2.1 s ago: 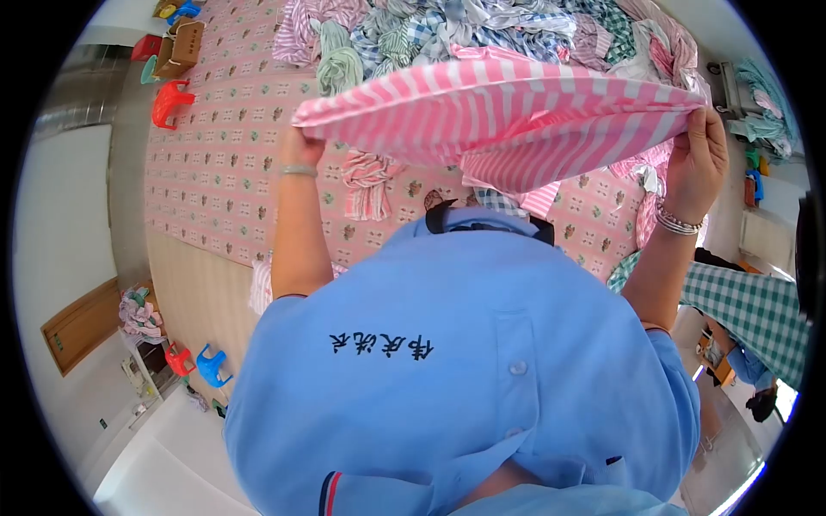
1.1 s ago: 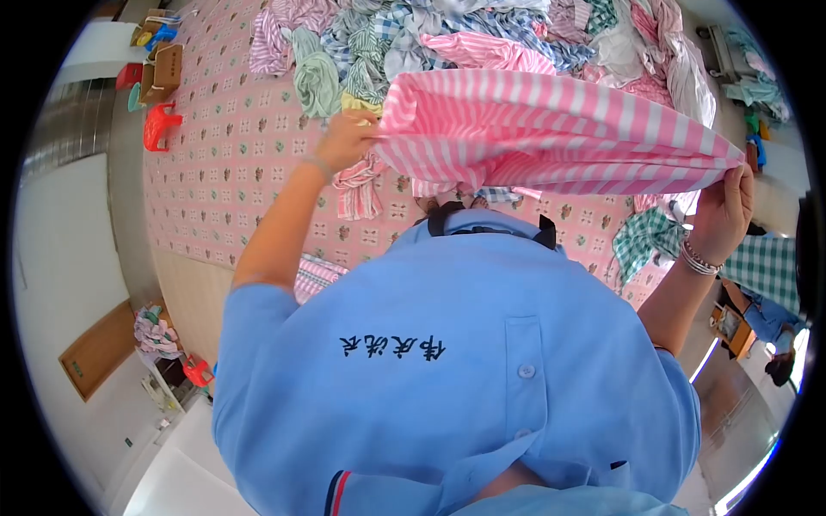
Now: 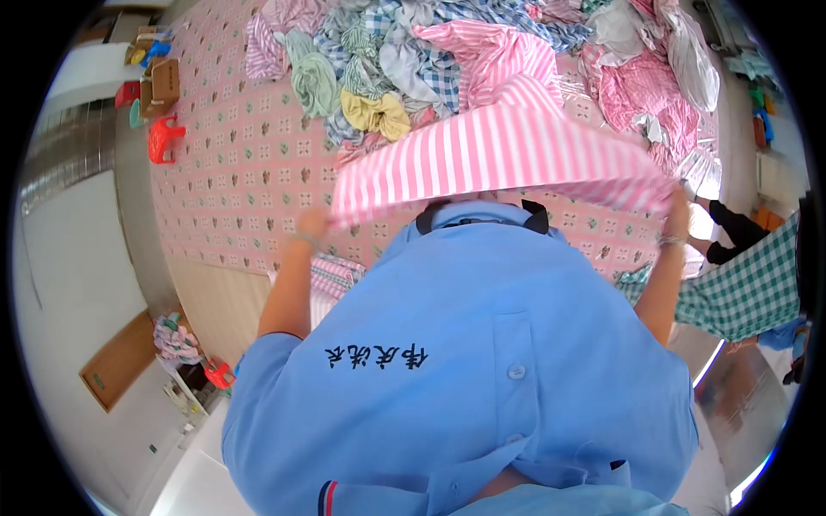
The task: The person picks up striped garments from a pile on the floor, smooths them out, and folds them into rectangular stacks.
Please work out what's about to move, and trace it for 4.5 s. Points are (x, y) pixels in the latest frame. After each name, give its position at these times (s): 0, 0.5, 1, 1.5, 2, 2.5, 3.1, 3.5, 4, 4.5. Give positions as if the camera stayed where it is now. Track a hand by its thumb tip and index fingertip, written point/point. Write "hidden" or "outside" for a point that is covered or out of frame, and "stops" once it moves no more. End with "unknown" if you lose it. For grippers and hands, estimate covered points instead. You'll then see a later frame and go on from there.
pink and white striped sheet: (497, 144) (554, 156) (729, 304) (428, 265) (428, 272) (438, 194) (448, 170) (453, 143) (493, 111) (397, 176)
left hand: (331, 217)/(327, 208) (639, 102)/(642, 77) unknown
right hand: (672, 191)/(665, 193) (653, 241)/(648, 239) (675, 494)/(678, 492) (644, 309)/(643, 301) (365, 272)/(357, 255) (518, 207)/(513, 194) (549, 181)/(551, 173) (575, 188)/(571, 176) (608, 123)/(607, 118) (525, 179)/(523, 175)

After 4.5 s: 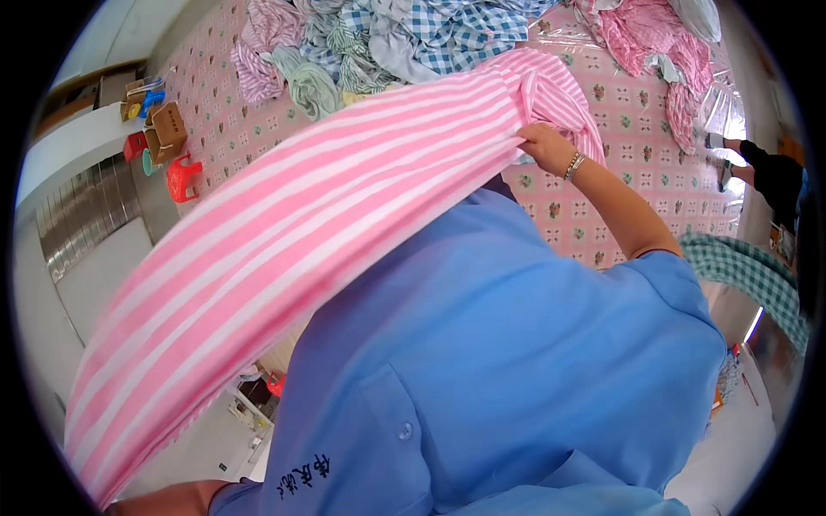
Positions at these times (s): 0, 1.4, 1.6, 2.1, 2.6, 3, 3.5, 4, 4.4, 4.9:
pink and white striped sheet: (342, 200) (217, 227) (253, 119) (267, 47) (267, 122) (240, 2) hidden outside (300, 22) (309, 14)
right hand: (528, 149)/(526, 145) (577, 37)/(579, 38) outside (687, 69)/(689, 73) (639, 41)/(642, 46) unknown

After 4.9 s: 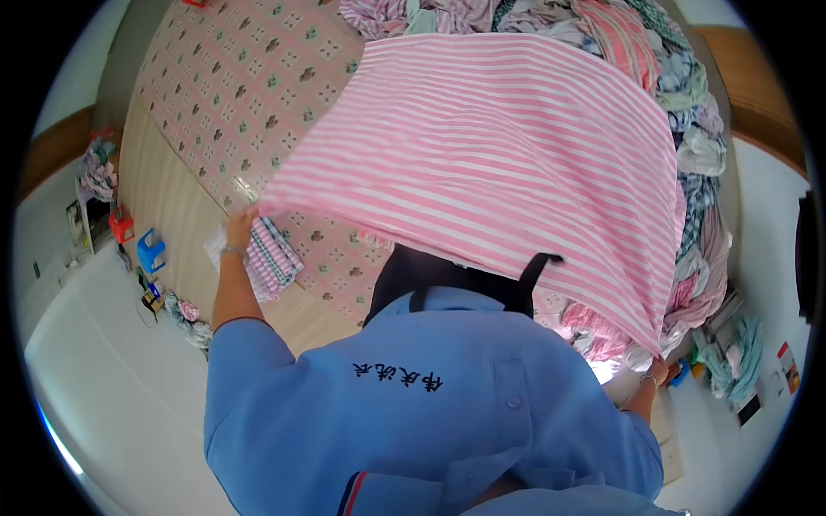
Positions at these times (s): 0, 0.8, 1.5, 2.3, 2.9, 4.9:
pink and white striped sheet: (497, 161) (613, 131) (572, 93) (539, 107) (406, 323) (312, 502)
left hand: (253, 211)/(251, 209) (208, 99)/(208, 107) (243, 53)/(241, 63) (532, 198)/(529, 200) (443, 286)/(458, 260) (255, 488)/(251, 477)
right hand: (662, 344)/(664, 344) (699, 179)/(698, 178) (653, 109)/(653, 107) (634, 199)/(626, 192) (404, 423)/(375, 422) outside

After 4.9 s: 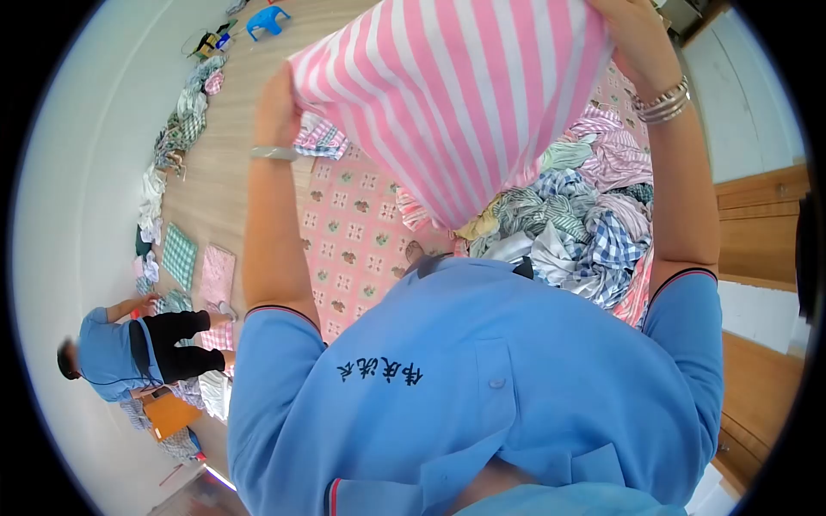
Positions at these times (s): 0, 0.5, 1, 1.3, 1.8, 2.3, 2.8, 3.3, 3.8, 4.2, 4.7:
pink and white striped sheet: (452, 97) (314, 97) (210, 118) (221, 111) (243, 125) (199, 173) (248, 190) (224, 190) (184, 183) (185, 222) (211, 244)

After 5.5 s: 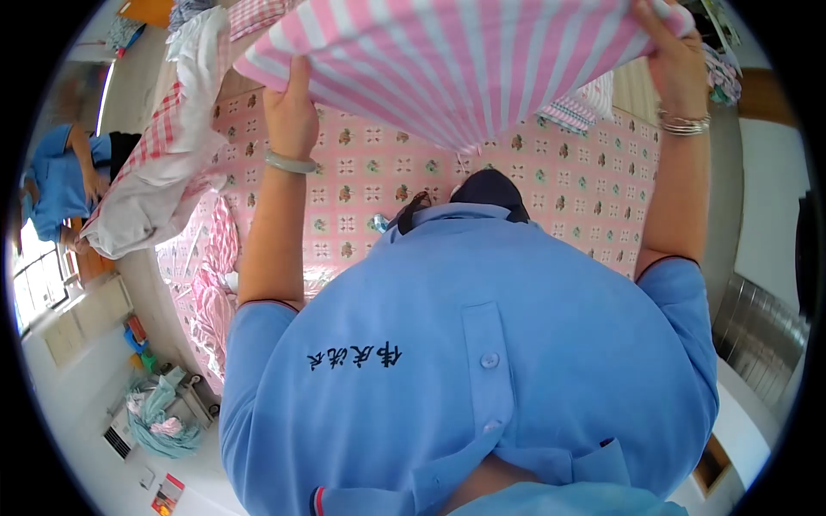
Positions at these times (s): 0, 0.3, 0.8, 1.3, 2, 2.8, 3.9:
pink and white striped sheet: (458, 71) (489, 28) outside outside (439, 83) (437, 67) (439, 70)
left hand: (299, 56)/(314, 54) (358, 4)/outside outside outside (380, 154)/(390, 150) (389, 74)/(383, 79) (406, 64)/(407, 70)
right hand: (663, 14)/(650, 2) (693, 123)/(695, 108) outside outside (505, 157)/(497, 153) (491, 93)/(496, 96) (481, 71)/(478, 76)

